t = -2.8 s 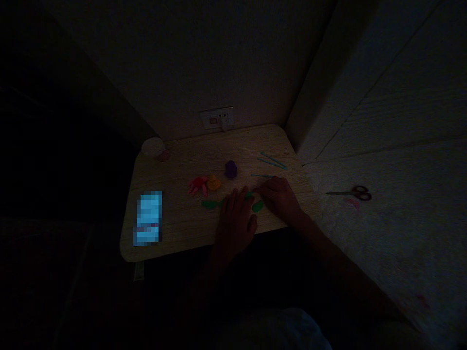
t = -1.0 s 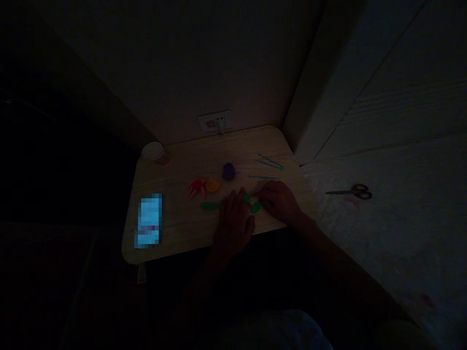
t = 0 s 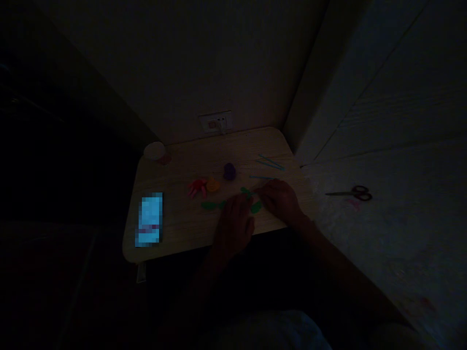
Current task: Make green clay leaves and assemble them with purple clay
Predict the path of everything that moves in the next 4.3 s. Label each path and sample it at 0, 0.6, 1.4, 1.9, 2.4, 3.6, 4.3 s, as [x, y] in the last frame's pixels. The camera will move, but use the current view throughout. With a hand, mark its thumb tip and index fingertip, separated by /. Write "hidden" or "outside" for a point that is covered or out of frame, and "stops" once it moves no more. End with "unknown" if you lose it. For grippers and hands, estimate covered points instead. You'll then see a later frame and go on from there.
light blue plastic sculpting tool: [255, 193] [256, 194] [256, 196] [255, 192] [254, 188] [260, 185] [255, 188]
left hand: [252, 218]/[255, 198] [252, 218]/[256, 200] [251, 218]/[253, 200] [252, 218]/[253, 200] [252, 218]/[252, 198] [249, 194]/[250, 193] [244, 203]/[248, 190]
right hand: [261, 193]/[254, 194] [262, 193]/[255, 194] [261, 197]/[256, 199] [261, 192]/[253, 194] [262, 188]/[253, 187] [266, 185]/[260, 183] [261, 189]/[254, 187]

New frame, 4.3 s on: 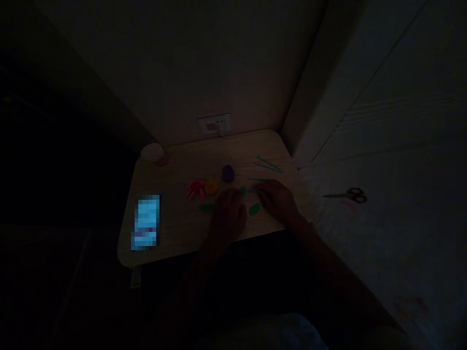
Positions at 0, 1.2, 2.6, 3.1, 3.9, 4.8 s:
right hand: [260, 191]/[253, 189] [255, 192]/[249, 194] [255, 195]/[251, 198] stops

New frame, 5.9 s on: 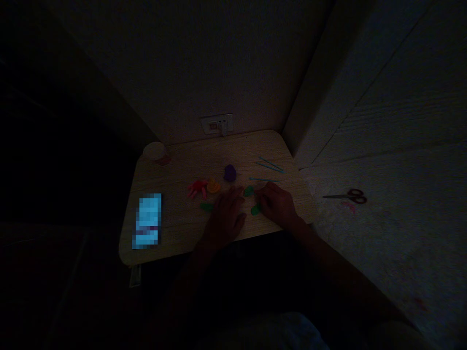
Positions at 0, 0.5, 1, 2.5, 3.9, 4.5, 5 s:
light blue plastic sculpting tool: [257, 192] [259, 191] [258, 193] [260, 189] [246, 231] [231, 239] [227, 240]
green clay leaf: [248, 192] [249, 189] [248, 188] [251, 206] stops
green clay leaf: hidden hidden hidden hidden [222, 227] [213, 243] [205, 239]
left hand: [243, 214]/[248, 200] [244, 214]/[251, 193] [247, 214]/[251, 191] [233, 216]/[239, 208] [223, 231]/[223, 227] [215, 243]/[215, 236] [204, 238]/[205, 235]
right hand: [260, 196]/[255, 197] [266, 194]/[262, 194] [265, 197]/[260, 197] [254, 196]/[254, 191] [238, 235]/[239, 231] [216, 242]/[217, 239] [208, 239]/[211, 234]

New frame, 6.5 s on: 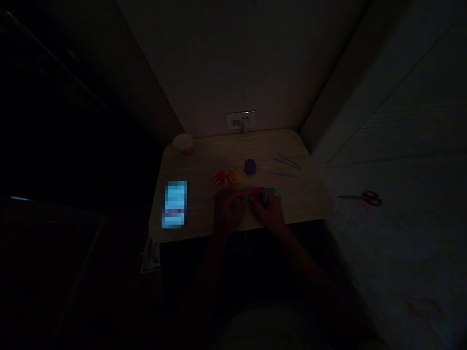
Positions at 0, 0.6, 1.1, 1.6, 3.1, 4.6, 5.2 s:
right hand: [251, 197]/[250, 198] [248, 199]/[248, 198] [253, 195]/[254, 198] [250, 197]/[250, 197] [255, 194]/[253, 193] [255, 195]/[258, 191] [255, 196]/[259, 192]

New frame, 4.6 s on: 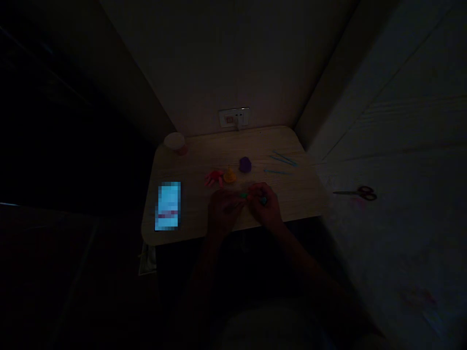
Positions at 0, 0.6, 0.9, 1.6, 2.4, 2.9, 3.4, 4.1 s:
light blue plastic sculpting tool: [264, 200] [265, 200] [264, 201] [266, 200] [264, 199] [263, 199] [266, 201] [255, 209]
green clay leaf: [243, 195] [244, 195] [244, 197] [244, 196] [245, 201] hidden hidden [237, 206]
left hand: [246, 202]/[245, 202] [246, 202]/[244, 203] [248, 203]/[244, 203] [249, 202]/[248, 203] [226, 195]/[227, 195] [240, 213]/[252, 203] [244, 214]/[258, 202] [226, 219]/[234, 211]
right hand: [248, 196]/[251, 191] [248, 197]/[252, 192] [248, 196]/[252, 192] [249, 197]/[251, 192] [248, 200]/[247, 200] [272, 208]/[261, 201] [269, 205]/[263, 204] [258, 213]/[259, 221]

